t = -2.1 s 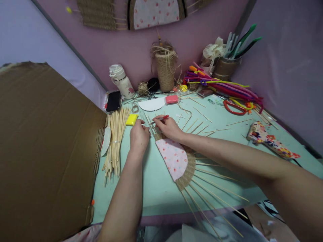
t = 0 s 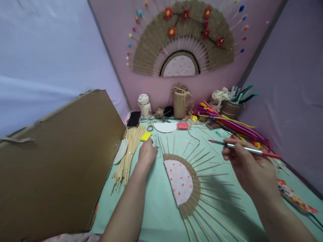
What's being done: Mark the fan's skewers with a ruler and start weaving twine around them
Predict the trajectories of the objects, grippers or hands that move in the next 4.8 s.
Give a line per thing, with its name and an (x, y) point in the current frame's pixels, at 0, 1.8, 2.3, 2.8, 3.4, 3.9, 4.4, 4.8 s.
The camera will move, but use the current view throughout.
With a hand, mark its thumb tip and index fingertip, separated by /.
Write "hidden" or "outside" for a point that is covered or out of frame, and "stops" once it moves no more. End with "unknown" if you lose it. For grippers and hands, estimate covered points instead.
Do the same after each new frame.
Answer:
skewer fan with pink dotted center: (186, 182) (186, 182) (186, 182) (186, 182) (186, 182) (186, 180) (165, 158) (167, 145)
red pen: (245, 149) hidden hidden (229, 153) (208, 159) (200, 163) (260, 150) (277, 151)

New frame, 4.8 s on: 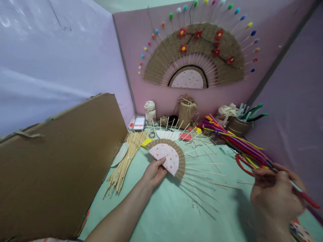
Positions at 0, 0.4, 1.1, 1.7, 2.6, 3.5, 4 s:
skewer fan with pink dotted center: (168, 155) (166, 154) (165, 151) (164, 150) (165, 168) (177, 187) (177, 191)
red pen: (290, 182) (255, 171) (246, 169) (245, 170) (259, 172) (189, 130) hidden
left hand: (167, 157)/(166, 150) (165, 158)/(163, 150) (165, 158)/(164, 149) (165, 157)/(162, 150) (164, 166)/(164, 162) (172, 181)/(169, 175) (171, 179)/(168, 173)
right hand: (276, 171)/(277, 166) (246, 162)/(241, 160) (241, 162)/(233, 160) (237, 161)/(231, 160) (253, 162)/(247, 159) (189, 134)/(189, 133) (221, 131)/(225, 128)

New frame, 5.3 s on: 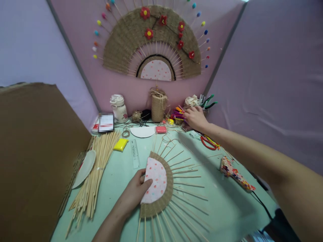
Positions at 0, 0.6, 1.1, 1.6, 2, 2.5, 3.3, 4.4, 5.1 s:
skewer fan with pink dotted center: (160, 183) (159, 185) (159, 184) (159, 181) (159, 180) (159, 182) (152, 173) (148, 181) (149, 183)
clear plastic ruler: (135, 153) (139, 162) (139, 140) (215, 106) (210, 103) hidden hidden hidden hidden
loose piece of twine: (169, 142) (169, 142) (169, 142) (169, 142) (169, 142) (169, 142) (169, 142) (168, 136) (172, 119)
left hand: (156, 178)/(152, 171) (155, 179)/(151, 171) (156, 179)/(151, 171) (156, 174)/(149, 168) (155, 174)/(149, 168) (155, 174)/(149, 167) (145, 171)/(142, 165) (140, 171)/(135, 171) (138, 172)/(134, 176)
right hand: (186, 116)/(185, 117) (126, 161)/(131, 143) (142, 132)/(138, 130) (219, 104)/(215, 104) (214, 101)/(211, 101) (209, 103)/(208, 105) (191, 134)/(191, 137) (171, 128)/(172, 123) (181, 98)/(177, 102)

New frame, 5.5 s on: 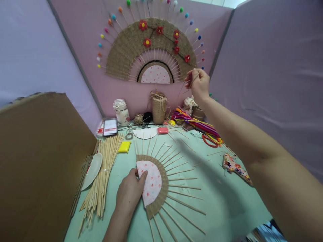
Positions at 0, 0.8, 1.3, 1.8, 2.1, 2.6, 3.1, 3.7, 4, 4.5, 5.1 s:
ball of jute twine: (138, 120) (138, 120) (138, 120) (138, 120) (138, 120) (138, 120) (138, 120) (138, 120) (136, 119) (138, 120) (137, 107)
loose piece of twine: (183, 91) (210, 134) (189, 145) (192, 150) stops
right hand: (197, 64)/(188, 74) (218, 93)/(210, 105) (197, 139)/(190, 136) (181, 120)/(183, 117) (182, 119)/(183, 117) (178, 117)/(177, 117) unknown

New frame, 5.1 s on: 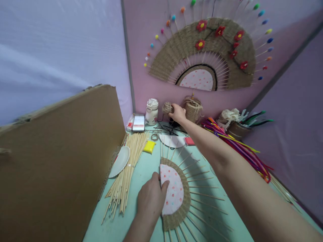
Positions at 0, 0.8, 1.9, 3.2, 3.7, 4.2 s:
skewer fan with pink dotted center: (177, 190) (183, 199) outside stops
ball of jute twine: (168, 108) (255, 84) (179, 172) (178, 179) stops
left hand: (165, 180)/(160, 182) (166, 179)/(160, 179) (184, 190)/(172, 163) (167, 168)/(188, 192) (169, 169)/(189, 191) (168, 168)/(189, 189)
right hand: (170, 113)/(171, 106) (254, 95)/(258, 87) (191, 185)/(188, 171) (191, 189)/(188, 177) stops

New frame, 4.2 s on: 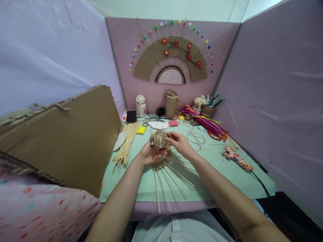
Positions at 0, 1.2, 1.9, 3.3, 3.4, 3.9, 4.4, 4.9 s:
ball of jute twine: (159, 139) (162, 140) (146, 133) (145, 111) (142, 100) (164, 99) (167, 110) (155, 106)
left hand: (153, 136)/(167, 145) (163, 146)/(159, 132) (150, 136)/(143, 130) (148, 114)/(152, 110) (145, 104)/(138, 97) (165, 104)/(159, 97) (166, 110)/(166, 100) (155, 109)/(155, 103)
right hand: (165, 139)/(164, 136) (172, 133)/(172, 135) (256, 117)/(254, 123) (220, 104)/(219, 111) (210, 113)/(208, 118) (181, 108)/(180, 114) (166, 106)/(167, 108) (190, 110)/(189, 111)

